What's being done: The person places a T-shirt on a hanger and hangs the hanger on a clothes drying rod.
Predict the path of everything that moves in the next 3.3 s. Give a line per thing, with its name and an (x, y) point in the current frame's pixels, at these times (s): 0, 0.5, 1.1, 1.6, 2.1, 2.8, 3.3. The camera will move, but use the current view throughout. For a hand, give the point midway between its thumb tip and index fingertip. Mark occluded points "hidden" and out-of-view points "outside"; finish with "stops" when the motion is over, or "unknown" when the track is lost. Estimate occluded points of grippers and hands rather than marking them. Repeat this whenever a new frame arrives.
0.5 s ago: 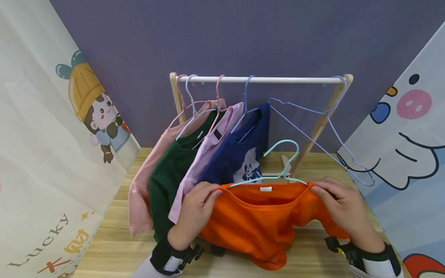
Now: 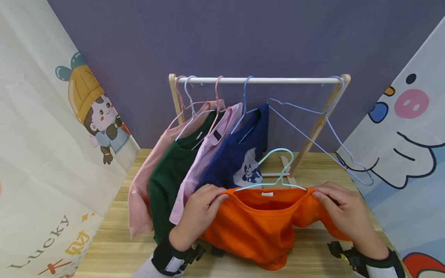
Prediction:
orange T-shirt: (263, 227) (265, 229) (296, 220) (316, 191) (306, 182) (288, 167) (281, 169)
mint green hanger: (280, 180) (281, 182) (330, 165) (362, 132) (340, 116) (305, 90) (291, 103)
left hand: (231, 196) (229, 194) (224, 191) (195, 172) (194, 174) stops
right hand: (316, 196) (328, 204) (377, 199) (405, 182) unknown

